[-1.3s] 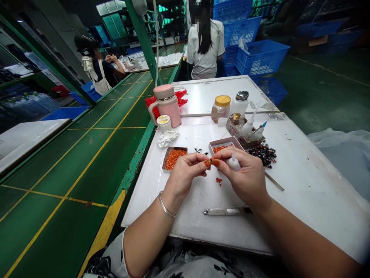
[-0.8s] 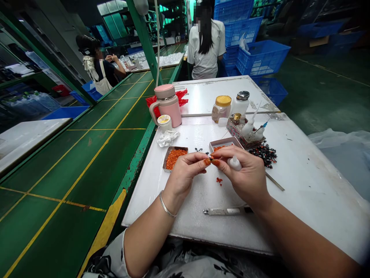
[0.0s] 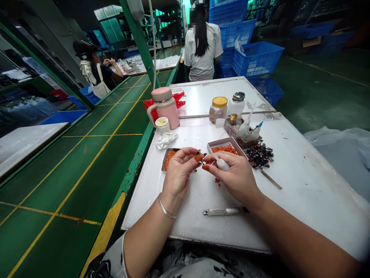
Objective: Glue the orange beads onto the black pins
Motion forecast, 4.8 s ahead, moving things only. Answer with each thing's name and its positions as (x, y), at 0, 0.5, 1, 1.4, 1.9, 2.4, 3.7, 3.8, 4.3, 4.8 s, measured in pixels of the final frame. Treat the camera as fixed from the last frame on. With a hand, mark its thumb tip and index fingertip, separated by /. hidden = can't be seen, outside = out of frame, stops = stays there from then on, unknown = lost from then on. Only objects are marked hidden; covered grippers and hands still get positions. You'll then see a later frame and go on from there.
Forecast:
small white glue bottle with needle tip: (222, 164) (226, 159) (231, 156) (232, 159) (233, 157) (237, 156) (238, 159) (235, 162) stops
bunch of black pins: (203, 158) (203, 157) (203, 156) (203, 157) (203, 157) (202, 157) (207, 163) stops
left hand: (202, 156)/(196, 152) (206, 159)/(200, 151) (204, 159)/(200, 155) (203, 158)/(199, 156) (207, 162)/(199, 158) (205, 162)/(199, 156) (209, 165)/(207, 163) (211, 166)/(210, 162) (212, 165)/(211, 159) (212, 163)/(210, 162)
right hand: (203, 165)/(203, 162) (208, 160)/(208, 162) (209, 160)/(209, 155) (209, 162)/(209, 155) (210, 159)/(209, 156) (216, 155)/(216, 151) (224, 158)/(219, 157) (220, 162)/(216, 161) (218, 164)/(216, 165) (220, 162)/(218, 162)

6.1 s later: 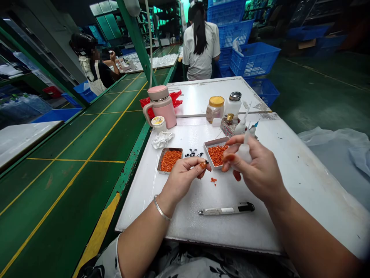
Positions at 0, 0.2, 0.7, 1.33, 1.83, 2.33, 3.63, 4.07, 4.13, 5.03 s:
small white glue bottle with needle tip: (245, 151) (244, 144) (259, 146) (254, 149) (255, 150) (255, 151) (255, 151) (256, 151) (256, 151) (267, 138)
right hand: (225, 153)/(225, 146) (242, 145)/(233, 130) (251, 148)/(251, 142) (247, 149)/(244, 149) (248, 149)/(245, 148) (248, 151)/(245, 148) (249, 152)/(245, 149) (249, 151)/(244, 150) (249, 151)/(244, 150) (265, 139)/(264, 133)

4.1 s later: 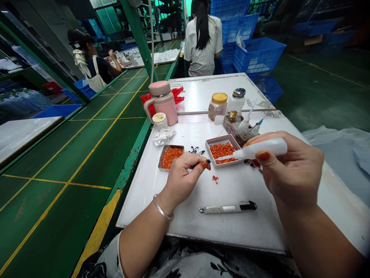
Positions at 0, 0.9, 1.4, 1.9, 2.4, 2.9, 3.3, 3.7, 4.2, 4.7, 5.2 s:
small white glue bottle with needle tip: (261, 149) (274, 135) (227, 174) (218, 178) (237, 161) (240, 157) (235, 163) (219, 175) (188, 183) (195, 179) (191, 182)
bunch of black pins: (208, 161) (206, 160) (186, 146) (184, 145) (207, 161) (207, 159) (203, 155) (165, 138) (134, 134) (140, 133) (143, 133)
left hand: (207, 163)/(211, 171) (206, 161)/(209, 169) (189, 149)/(191, 152) (188, 148)/(190, 151) (208, 161)/(211, 169) (209, 161)/(215, 168) (206, 158)/(210, 159) (169, 141)/(172, 140) (139, 136)/(142, 134) (144, 135)/(148, 135) (148, 136)/(152, 135)
right hand: (255, 149)/(249, 148) (272, 137)/(270, 130) (226, 177)/(225, 182) (222, 179)/(221, 183) (217, 169)/(220, 171) (219, 161)/(219, 166) (215, 170)/(218, 174) (220, 176)/(213, 178) (190, 184)/(181, 183) (194, 181)/(188, 180) (194, 183)/(186, 182)

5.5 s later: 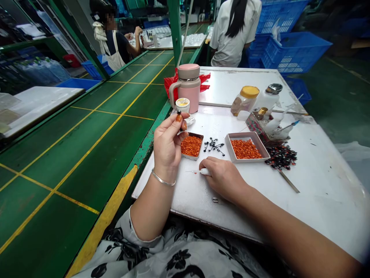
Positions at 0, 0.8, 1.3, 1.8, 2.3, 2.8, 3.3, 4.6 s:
small white glue bottle with needle tip: (205, 171) (262, 147) (263, 148) (254, 149) (264, 147) (270, 144) (267, 145) (260, 149)
bunch of black pins: (179, 113) (231, 148) (232, 151) (235, 155) (234, 150) (232, 149) (232, 152) (229, 153)
left hand: (183, 116)/(186, 116) (233, 149)/(237, 154) (238, 152)/(238, 160) (246, 154)/(238, 165) (241, 149)/(236, 159) (233, 150)/(232, 159) (230, 153)/(233, 158) (226, 154)/(229, 161)
right hand: (209, 172)/(201, 171) (241, 152)/(238, 154) (239, 150)/(237, 154) (235, 152)/(231, 154) (240, 147)/(234, 152) (245, 148)/(243, 150) (244, 147)/(243, 152) (236, 147)/(236, 155)

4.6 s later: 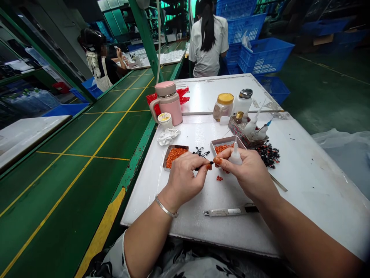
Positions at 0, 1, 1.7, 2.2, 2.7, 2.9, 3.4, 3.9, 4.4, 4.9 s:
small white glue bottle with needle tip: (235, 157) (235, 157) (240, 159) (238, 164) (237, 164) (235, 162) (238, 164) (237, 168) (236, 169) (224, 166)
bunch of black pins: (210, 163) (210, 162) (209, 157) (210, 160) (210, 161) (209, 157) (211, 160) (210, 162) (211, 163) (204, 156)
left hand: (208, 165)/(212, 171) (208, 164)/(213, 169) (210, 160)/(213, 166) (210, 161)/(214, 165) (210, 161)/(213, 165) (212, 160)/(213, 168) (216, 164)/(213, 163) (216, 165)/(213, 164) (215, 165)/(213, 165) (208, 159)/(203, 156)
right hand: (213, 158)/(216, 165) (214, 158)/(215, 164) (217, 156)/(215, 157) (215, 159)/(213, 162) (214, 159)/(213, 162) (211, 160)/(210, 156) (212, 160)/(213, 162) (215, 161)/(213, 164) (216, 160)/(213, 165) (203, 168)/(200, 162)

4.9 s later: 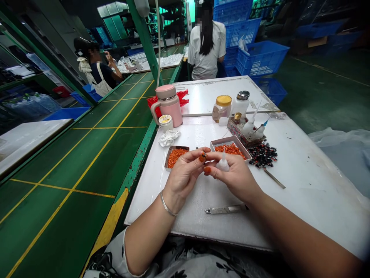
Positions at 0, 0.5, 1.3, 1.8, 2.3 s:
small white glue bottle with needle tip: (223, 164) (232, 161) hidden hidden (232, 160)
bunch of black pins: (204, 155) (208, 157) (203, 168) (205, 168) (209, 162)
left hand: (208, 158)/(204, 155) (204, 157)/(201, 148) (212, 164)/(213, 161) (215, 166)/(214, 164) (213, 163)/(212, 164)
right hand: (203, 166)/(201, 161) (213, 157)/(210, 153) (211, 165)/(205, 157) (208, 165)/(206, 162) (211, 160)/(212, 159)

